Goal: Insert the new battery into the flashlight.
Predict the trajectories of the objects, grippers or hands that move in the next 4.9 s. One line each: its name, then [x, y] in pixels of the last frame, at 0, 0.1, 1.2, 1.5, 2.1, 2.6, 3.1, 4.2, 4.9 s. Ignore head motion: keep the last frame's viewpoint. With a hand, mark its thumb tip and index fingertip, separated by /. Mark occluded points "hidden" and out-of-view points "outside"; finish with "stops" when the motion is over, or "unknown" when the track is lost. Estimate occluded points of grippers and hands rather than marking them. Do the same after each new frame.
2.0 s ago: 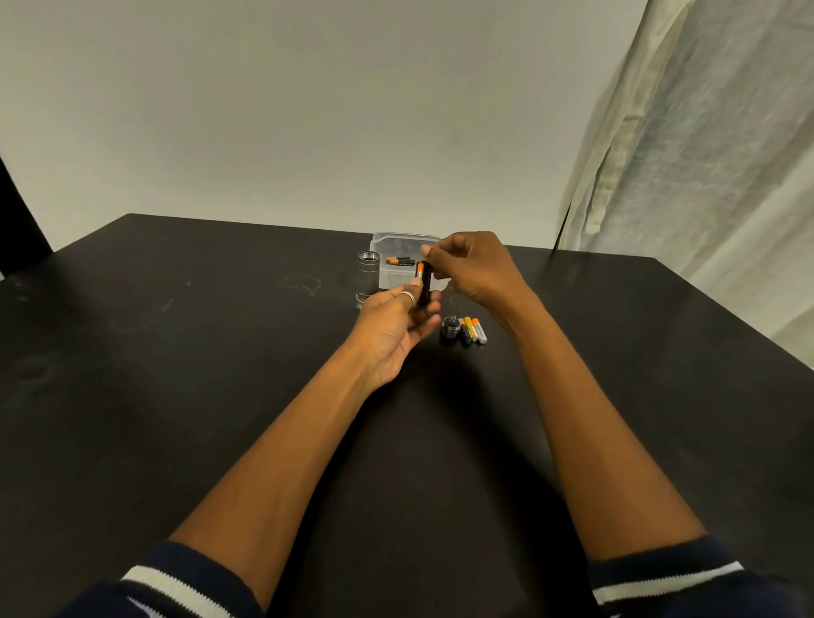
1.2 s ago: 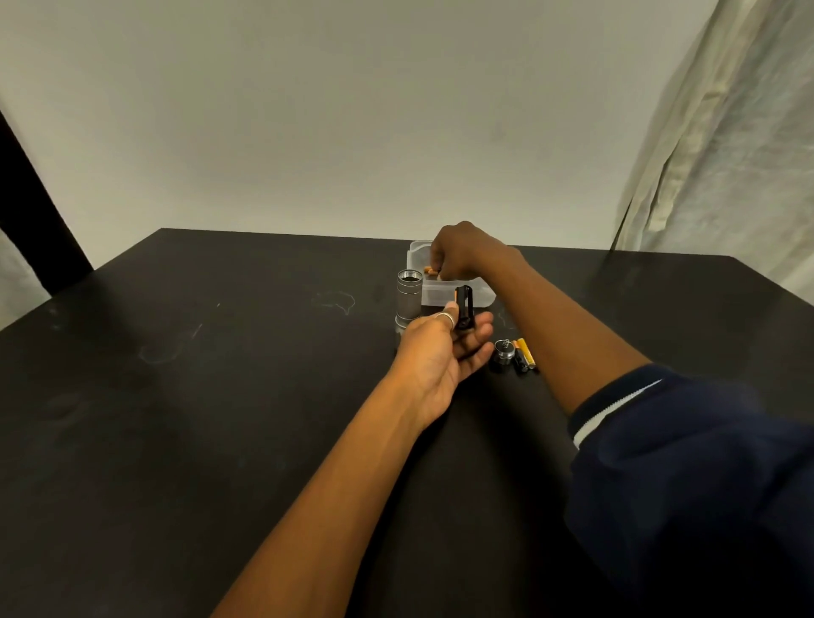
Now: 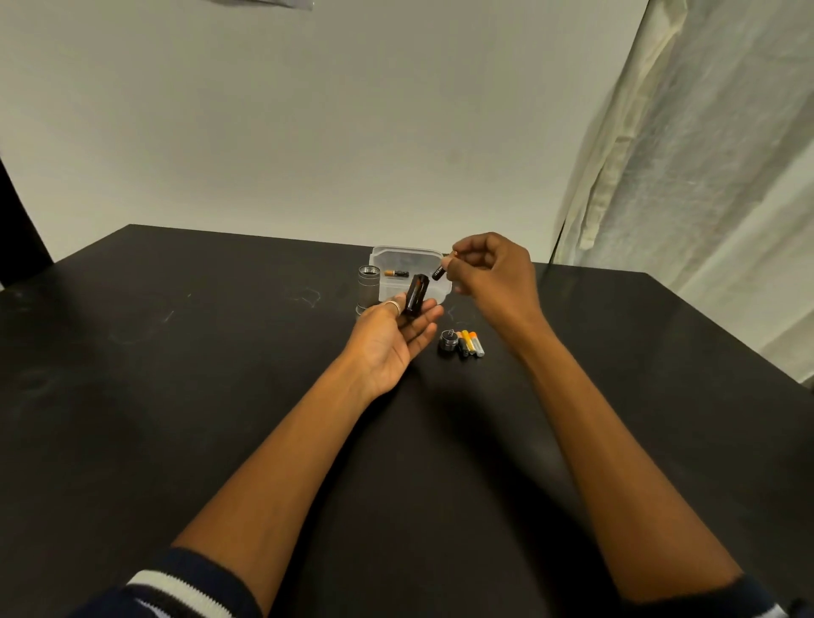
black and copper battery: [443, 268] [443, 263] [425, 291] hidden hidden hidden hidden hidden hidden
black and copper battery: [397, 273] [397, 273] [397, 273] [397, 273] [397, 273] [393, 275] [431, 256] [427, 273] [411, 290]
left hand: [403, 301]/[422, 294] [402, 301]/[421, 294] [412, 297]/[429, 288] [418, 289]/[435, 291] [401, 298]/[430, 305] [403, 296]/[425, 303] [408, 298]/[434, 300] [410, 292]/[427, 297] [402, 293]/[423, 296]
right hand: [448, 260]/[456, 251] [450, 257]/[457, 247] [419, 302]/[427, 279] [422, 286]/[426, 279] [403, 252]/[395, 255] [399, 273]/[391, 270] [433, 249]/[436, 242] [430, 264]/[437, 257] [407, 312]/[412, 307]

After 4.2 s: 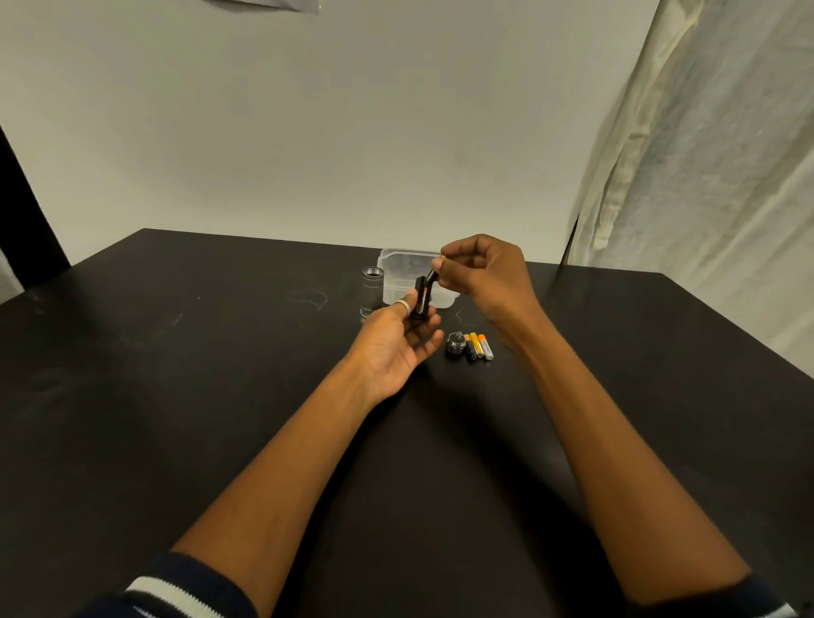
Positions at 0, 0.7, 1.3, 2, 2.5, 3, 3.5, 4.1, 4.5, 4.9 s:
black battery holder: [421, 298] [415, 294] [426, 291] [434, 287] [438, 281] [447, 265] [452, 264] [434, 273] hidden hidden
silver flashlight body: [371, 293] [371, 293] [371, 293] [371, 293] [373, 291] [386, 282] [400, 286] [405, 295] [405, 295] [402, 301]
black and copper battery: [432, 274] [416, 292] hidden hidden hidden hidden hidden hidden hidden hidden
left hand: [416, 293]/[434, 299] [409, 295]/[430, 298] [420, 292]/[440, 295] [409, 293]/[425, 314] [406, 303]/[360, 274] [400, 288]/[388, 262] [408, 293]/[403, 257] [414, 304]/[410, 269] [414, 303]/[409, 270] [412, 310]/[404, 277]
right hand: [437, 265]/[444, 258] [413, 314]/[419, 308] [423, 310]/[427, 277] [430, 302]/[431, 263] [435, 300]/[436, 265] [454, 264]/[460, 253] [463, 260]/[455, 263] [449, 257]/[454, 261] [428, 269]/[422, 282] [453, 298]/[450, 296]

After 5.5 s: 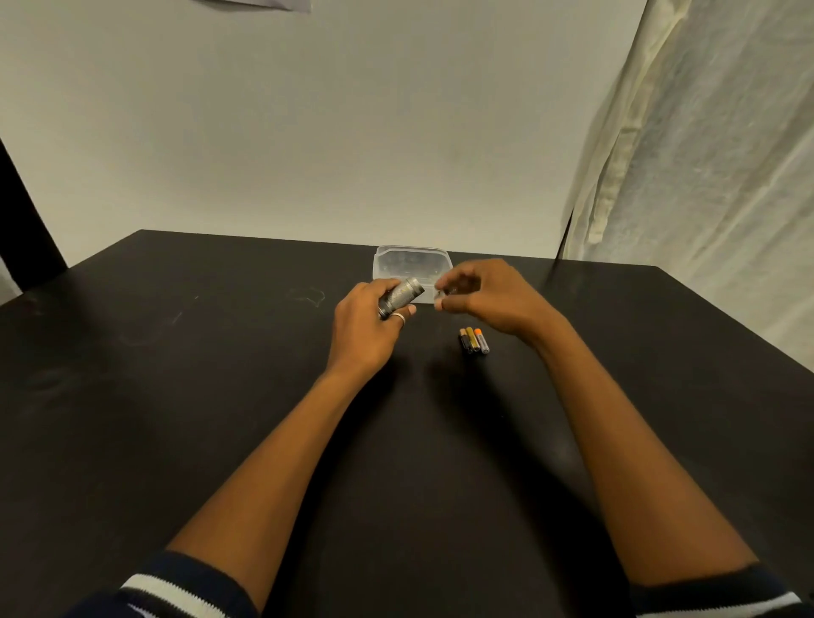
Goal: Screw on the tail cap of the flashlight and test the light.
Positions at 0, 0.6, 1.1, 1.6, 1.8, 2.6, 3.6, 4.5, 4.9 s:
flashlight tail cap: [443, 294] [446, 272] [442, 282] [438, 289] stops
left hand: [410, 305]/[401, 281] [415, 306]/[394, 288] [418, 314]/[401, 290] [418, 315]/[403, 290] stops
right hand: [439, 306]/[437, 292] [441, 282]/[446, 263] [441, 293]/[443, 270] [440, 305]/[437, 280] [439, 305]/[437, 281] [441, 307]/[433, 285] [439, 292]/[437, 295] [445, 306]/[439, 286] [441, 291]/[437, 295]

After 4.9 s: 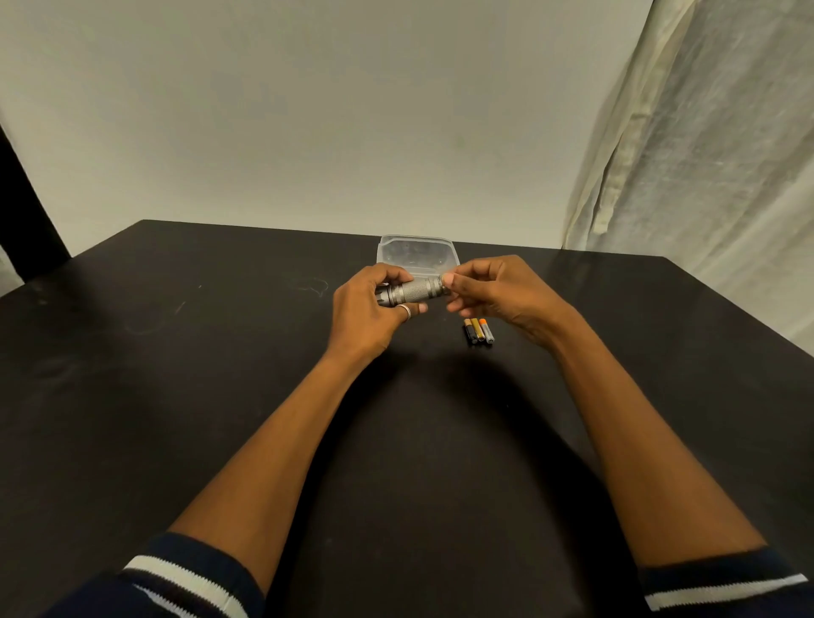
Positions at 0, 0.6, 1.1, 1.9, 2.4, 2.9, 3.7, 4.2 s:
right hand: [446, 280]/[442, 284] [450, 296]/[443, 281] [449, 287]/[445, 275] [444, 266]/[444, 300] [444, 273]/[443, 296] [442, 284]/[443, 291] [444, 276]/[445, 299] [443, 294]/[442, 288]

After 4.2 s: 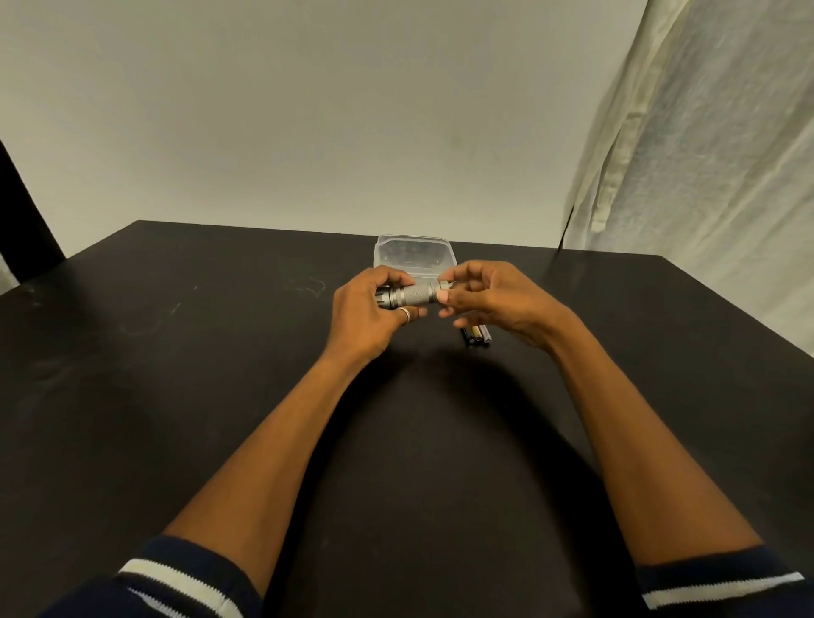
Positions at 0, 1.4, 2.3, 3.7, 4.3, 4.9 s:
silver flashlight body: [408, 294] [408, 295] [400, 266] [393, 307] stops
flashlight tail cap: [444, 289] [442, 291] [443, 264] [394, 331] stops
left hand: [422, 314]/[409, 287] [421, 315]/[408, 287] [409, 272]/[382, 254] [399, 282]/[406, 298] stops
right hand: [440, 294]/[439, 288] [434, 281]/[438, 299] [443, 253]/[434, 261] [398, 332]/[383, 296] stops

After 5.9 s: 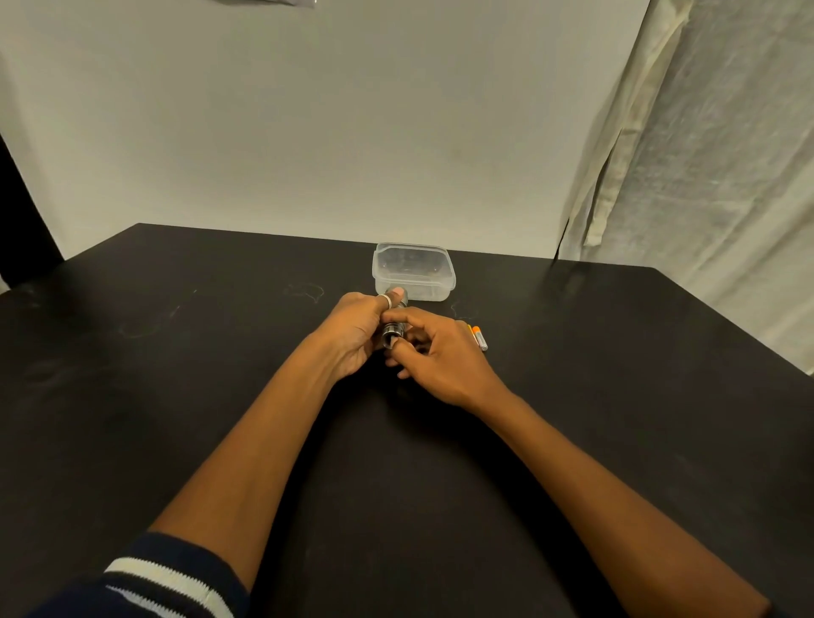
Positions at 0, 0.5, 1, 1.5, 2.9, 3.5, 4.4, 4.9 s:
silver flashlight body: [396, 315] [394, 316] [396, 314] [397, 314] [402, 278] [341, 273] [324, 221] [321, 221]
flashlight tail cap: [394, 336] [393, 337] [395, 334] [396, 334] [422, 249] [345, 249] [324, 201] [321, 199]
left hand: [404, 291]/[406, 311] [405, 292]/[408, 310] [406, 289]/[408, 311] [406, 289]/[411, 310] [409, 308]/[404, 279] [328, 293]/[346, 278] [320, 238]/[321, 232] [303, 248]/[296, 233]
right hand: [396, 339]/[380, 311] [396, 338]/[380, 314] [394, 338]/[382, 311] [396, 338]/[382, 312] [402, 244]/[407, 259] [337, 286]/[337, 286] [325, 239]/[325, 242] [321, 244]/[326, 241]

